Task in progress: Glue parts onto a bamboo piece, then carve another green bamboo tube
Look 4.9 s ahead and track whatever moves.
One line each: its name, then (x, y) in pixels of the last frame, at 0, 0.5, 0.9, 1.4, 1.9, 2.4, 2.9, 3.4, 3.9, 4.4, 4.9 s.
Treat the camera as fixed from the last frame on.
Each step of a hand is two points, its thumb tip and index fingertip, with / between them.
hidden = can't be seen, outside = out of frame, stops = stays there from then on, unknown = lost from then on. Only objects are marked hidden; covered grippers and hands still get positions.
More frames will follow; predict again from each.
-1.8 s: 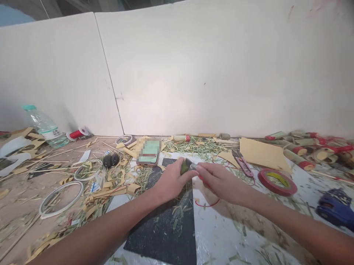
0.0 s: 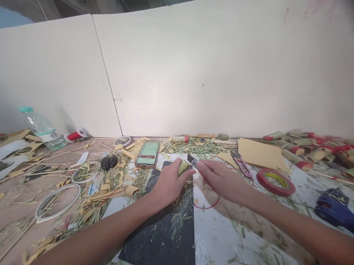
red utility knife with cord: (203, 170) (203, 176) (202, 172) (201, 179) (201, 177) (200, 180) (204, 169) (201, 178) (200, 180) (205, 170) (201, 182)
left hand: (194, 170)/(182, 174) (196, 174)/(183, 174) (194, 170)/(181, 172) (201, 181)/(194, 169) (200, 177)/(192, 173) (204, 184)/(192, 175) (199, 172)/(187, 178) (200, 179)/(189, 174) (204, 187)/(190, 180) (201, 176)/(186, 179) (201, 186)/(193, 177)
right hand: (196, 162)/(209, 177) (193, 170)/(209, 183) (195, 164)/(210, 179) (193, 174)/(208, 189) (193, 171)/(209, 185) (194, 175)/(209, 189) (196, 164)/(210, 180) (192, 171)/(208, 186) (193, 176)/(210, 189) (196, 161)/(210, 178) (192, 177)/(209, 190)

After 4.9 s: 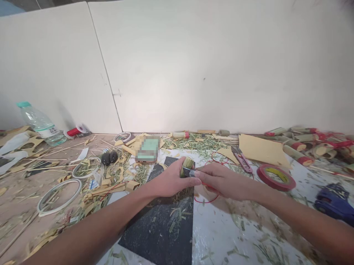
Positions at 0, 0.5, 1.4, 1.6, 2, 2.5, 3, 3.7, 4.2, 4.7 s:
green bamboo tube: (188, 166) (183, 164) (185, 167) (185, 166) (184, 165) (186, 165) (187, 159) (192, 154) (187, 160) (186, 162)
red utility knife with cord: (202, 177) (204, 164) (201, 177) (201, 177) (202, 174) (203, 172) (209, 166) (215, 160) (211, 160) (208, 172)
left hand: (202, 181)/(194, 173) (198, 167)/(185, 174) (202, 184)/(191, 176) (202, 183)/(189, 177) (202, 175)/(190, 174) (202, 172)/(190, 173) (193, 159)/(191, 159) (191, 159)/(182, 153) (199, 176)/(193, 146) (200, 176)/(191, 152)
right hand: (192, 172)/(210, 185) (197, 154)/(209, 172) (192, 173)/(209, 186) (191, 172)/(208, 185) (193, 165)/(209, 179) (194, 163)/(208, 177) (194, 163)/(196, 163) (199, 159)/(201, 160) (198, 158)/(203, 160) (199, 171)/(208, 178)

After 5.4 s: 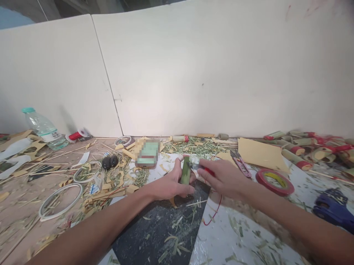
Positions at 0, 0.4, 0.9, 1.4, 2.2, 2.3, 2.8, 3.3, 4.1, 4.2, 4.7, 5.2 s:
red utility knife with cord: (206, 171) (205, 182) (214, 158) (205, 186) (208, 178) (207, 183) (209, 176) (205, 186) (208, 174) (219, 153) (203, 186) (205, 184)
right hand: (199, 170)/(207, 175) (197, 184)/(207, 190) (205, 161)/(211, 167) (197, 187)/(205, 190) (200, 177)/(209, 183) (197, 185)/(207, 192) (200, 173)/(209, 180) (194, 185)/(203, 191) (201, 170)/(210, 177) (208, 157)/(216, 166) (194, 184)/(203, 190) (197, 182)/(206, 189)

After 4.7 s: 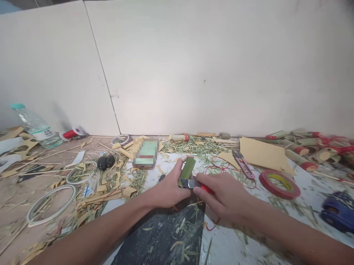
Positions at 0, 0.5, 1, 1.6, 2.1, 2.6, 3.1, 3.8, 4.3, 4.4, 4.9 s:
green bamboo tube: (187, 172) (185, 170) (189, 179) (188, 177) (188, 178) (187, 176) (187, 171) (188, 172) (188, 174) (188, 174) (187, 170)
red utility knife with cord: (205, 188) (206, 186) (218, 158) (221, 155) (216, 162) (217, 163) (205, 190) (206, 191) (216, 163) (223, 157) (205, 188)
black cutting mat: (161, 226) (161, 226) (160, 228) (161, 228) (160, 230) (160, 230) (163, 230) stops
left hand: (195, 191)/(194, 159) (198, 193)/(190, 158) (199, 200)/(198, 165) (197, 202)/(199, 169) (197, 205)/(200, 171) (197, 201)/(198, 169) (197, 193)/(191, 156) (201, 194)/(194, 157) (197, 195)/(195, 159) (198, 196)/(197, 159) (193, 195)/(192, 158)
right hand: (195, 187)/(205, 193) (198, 185)/(208, 192) (208, 162)/(216, 169) (211, 158)/(218, 165) (206, 164)/(215, 171) (206, 163)/(215, 171) (197, 190)/(205, 194) (197, 190)/(203, 195) (206, 162)/(214, 171) (211, 156)/(219, 166) (196, 185)/(205, 191)

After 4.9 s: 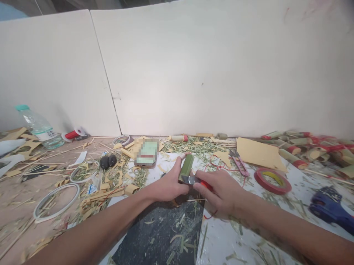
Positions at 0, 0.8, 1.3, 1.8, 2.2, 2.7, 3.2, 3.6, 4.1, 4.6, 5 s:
green bamboo tube: (186, 168) (185, 167) (187, 168) (183, 167) (188, 173) (190, 168) (189, 165) (189, 167) (190, 167) (191, 170) (192, 175)
red utility knife with cord: (204, 183) (210, 166) (204, 186) (207, 180) (206, 180) (212, 174) (209, 179) (209, 182) (210, 184) (219, 165) (215, 167)
black cutting mat: (164, 224) (166, 220) (166, 219) (166, 219) (166, 219) (166, 219) (169, 218) stops
left hand: (192, 190)/(191, 156) (193, 185)/(191, 155) (198, 186)/(192, 154) (197, 186)/(188, 155) (198, 192)/(193, 158) (199, 187)/(193, 156) (199, 184)/(191, 155) (199, 190)/(192, 158) (199, 191)/(194, 157) (201, 193)/(196, 159) (201, 196)/(198, 161)
right hand: (195, 181)/(204, 187) (201, 165)/(209, 173) (194, 187)/(201, 191) (197, 181)/(208, 188) (194, 184)/(186, 172) (199, 177)/(194, 170) (198, 178)/(205, 186) (199, 182)/(208, 187) (200, 186)/(211, 191) (209, 163)/(218, 171) (207, 167)/(215, 172)

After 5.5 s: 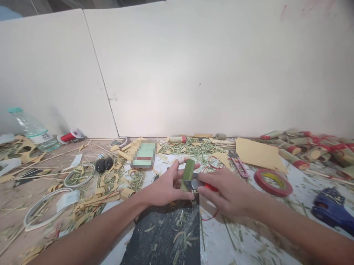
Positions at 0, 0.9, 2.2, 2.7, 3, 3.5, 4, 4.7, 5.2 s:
green bamboo tube: (188, 174) (186, 171) (190, 179) (190, 182) (185, 172) stops
red utility knife with cord: (208, 187) (207, 185) (221, 160) (218, 163) (208, 186) (207, 191) stops
left hand: (197, 199)/(195, 163) (195, 196)/(189, 165) (198, 207)/(195, 166) (198, 207)/(196, 166) (197, 194)/(190, 162) (200, 196)/(190, 165) (198, 196)/(191, 165) (200, 199)/(186, 171) (200, 198)/(189, 168)
right hand: (197, 193)/(206, 195) (198, 188)/(206, 190) (210, 162)/(217, 168) (209, 165)/(218, 173) (200, 185)/(209, 191) (198, 194)/(207, 197) (199, 195)/(208, 198) (199, 195)/(208, 198) (198, 193)/(205, 195)

